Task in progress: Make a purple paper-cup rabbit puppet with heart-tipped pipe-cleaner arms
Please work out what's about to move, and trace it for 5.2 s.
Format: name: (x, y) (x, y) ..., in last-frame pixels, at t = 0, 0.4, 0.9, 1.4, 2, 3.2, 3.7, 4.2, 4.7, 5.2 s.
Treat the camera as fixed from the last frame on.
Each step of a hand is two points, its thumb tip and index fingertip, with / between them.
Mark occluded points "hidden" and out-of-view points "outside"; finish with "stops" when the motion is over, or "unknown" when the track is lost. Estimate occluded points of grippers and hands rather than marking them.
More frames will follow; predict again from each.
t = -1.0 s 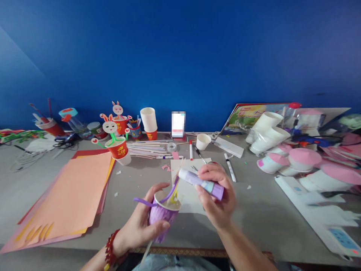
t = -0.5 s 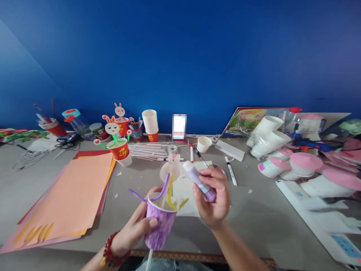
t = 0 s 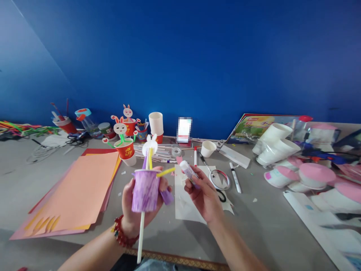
purple paper-cup rabbit puppet: (146, 190) (142, 171) (149, 182) (154, 173) (175, 197) (175, 198) (173, 179) (177, 180) (177, 185) (177, 188)
purple glue stick: (191, 174) (182, 187) (180, 189) (178, 182) hidden hidden (188, 155) stops
left hand: (135, 176)/(155, 174) (135, 161)/(151, 161) (132, 175)/(152, 161) (148, 164)/(158, 163) (172, 195)/(176, 176) (177, 204)/(179, 179) (172, 190)/(167, 167) (176, 189)/(168, 169) (163, 176)/(165, 173) (162, 175)/(163, 176)
right hand: (194, 177)/(192, 168) (179, 189)/(179, 184) (176, 193)/(175, 185) (181, 182)/(179, 183) (189, 153)/(182, 156) (186, 175)/(186, 161) (185, 179)/(181, 167) (178, 183)/(177, 169) (181, 185)/(174, 178) (181, 188)/(174, 180)

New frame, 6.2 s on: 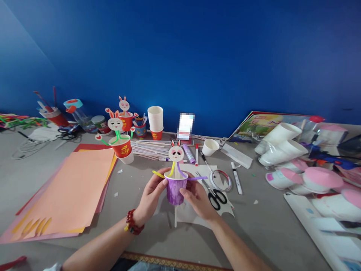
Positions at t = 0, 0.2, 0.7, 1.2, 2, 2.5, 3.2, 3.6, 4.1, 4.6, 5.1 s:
left hand: (166, 180)/(168, 170) (163, 177)/(169, 170) (166, 179)/(170, 171) (168, 180)/(169, 180) (170, 182)/(170, 171) (165, 178)/(167, 171) (166, 181)/(169, 173) (167, 185)/(169, 172) (167, 189)/(169, 174) (163, 179)/(169, 171) (163, 174)/(173, 170)
right hand: (180, 188)/(175, 175) (180, 187)/(174, 176) (178, 191)/(175, 174) (177, 189)/(178, 170) (173, 187)/(176, 168) (189, 178)/(188, 174) (187, 187)/(186, 179) (189, 185)/(188, 186) (188, 185)/(189, 186) (190, 180)/(186, 183) (185, 185)/(184, 190)

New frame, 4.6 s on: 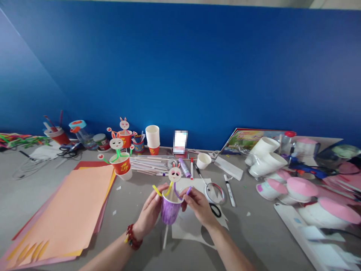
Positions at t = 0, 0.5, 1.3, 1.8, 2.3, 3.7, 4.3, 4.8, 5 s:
purple paper-cup rabbit puppet: (171, 208) (169, 208) (169, 212) (169, 214) (169, 205) (151, 185) stops
left hand: (160, 195)/(165, 187) (159, 189)/(169, 185) (159, 188)/(170, 190) (162, 191)/(170, 195) (174, 211)/(172, 186) (153, 183)/(144, 176) (161, 216)/(167, 209) (180, 248)/(188, 226) (182, 246)/(188, 226)
right hand: (184, 195)/(181, 197) (180, 200)/(179, 204) (179, 201)/(180, 207) (178, 201)/(179, 206) (181, 198)/(181, 201) (174, 214)/(172, 214) (211, 201)/(208, 199) (210, 207)/(207, 204) (198, 190)/(198, 188)

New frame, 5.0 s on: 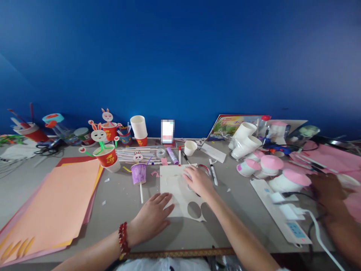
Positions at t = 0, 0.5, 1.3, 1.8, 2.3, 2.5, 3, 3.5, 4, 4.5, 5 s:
purple glue stick: (172, 156) (173, 154) (176, 187) (175, 196) (174, 202) (177, 203) (172, 206) (169, 202) (183, 191) (200, 187) (210, 186)
small clear tape roll: (161, 153) (161, 153) (161, 153) (161, 153) (161, 153) (161, 153) (161, 153) (161, 153) (162, 153) (166, 148) (176, 181)
left hand: (170, 223)/(175, 206) (170, 224)/(175, 206) (170, 205)/(169, 193) (174, 208)/(173, 197) (170, 215)/(172, 202) (166, 216)/(170, 208) (160, 215)/(169, 205) (163, 213)/(169, 205) (160, 160)/(164, 155) (167, 154)/(172, 147) (171, 184)/(179, 167)
right hand: (185, 174)/(185, 173) (175, 161)/(175, 154) (170, 196)/(169, 192) (174, 193)/(170, 200) (173, 198)/(166, 204) (169, 205)/(171, 208) (167, 213)/(169, 210) (170, 212)/(170, 205) (175, 196)/(179, 197) (190, 187)/(190, 181) (196, 184)/(194, 180)

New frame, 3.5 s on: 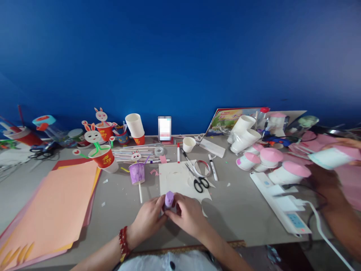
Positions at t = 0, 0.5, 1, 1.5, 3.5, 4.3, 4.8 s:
purple glue stick: (169, 200) (182, 189) (199, 184) (209, 184) hidden hidden (205, 180)
small clear tape roll: (159, 151) (159, 151) (164, 146) (175, 181) (200, 198) (198, 193) (161, 148)
left hand: (163, 212)/(169, 203) (158, 158)/(162, 153) (165, 152)/(170, 144) (168, 184)/(176, 166) (215, 221)/(205, 183) (212, 213)/(203, 180) (162, 150)/(161, 144)
right hand: (170, 211)/(170, 204) (175, 194)/(179, 195) (189, 184)/(189, 178) (195, 183)/(193, 178) unknown

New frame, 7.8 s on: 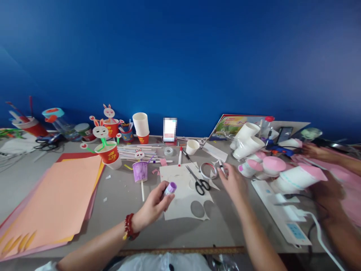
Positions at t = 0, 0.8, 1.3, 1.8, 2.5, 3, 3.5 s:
purple glue stick: (170, 190) (172, 200) (174, 205) (175, 199) (175, 190) (177, 196) (178, 196)
white marker with black tip: (223, 169) (206, 193) (206, 194) (242, 185) (221, 200) (218, 202) (216, 201)
left hand: (173, 193)/(170, 197) (179, 194)/(182, 192) (184, 202)/(184, 202) unknown
right hand: (219, 170)/(222, 166) (201, 189)/(202, 191) (188, 192)/(189, 200) (226, 177)/(226, 181) (199, 193)/(200, 192) (194, 197)/(192, 198) (192, 195)/(191, 197)

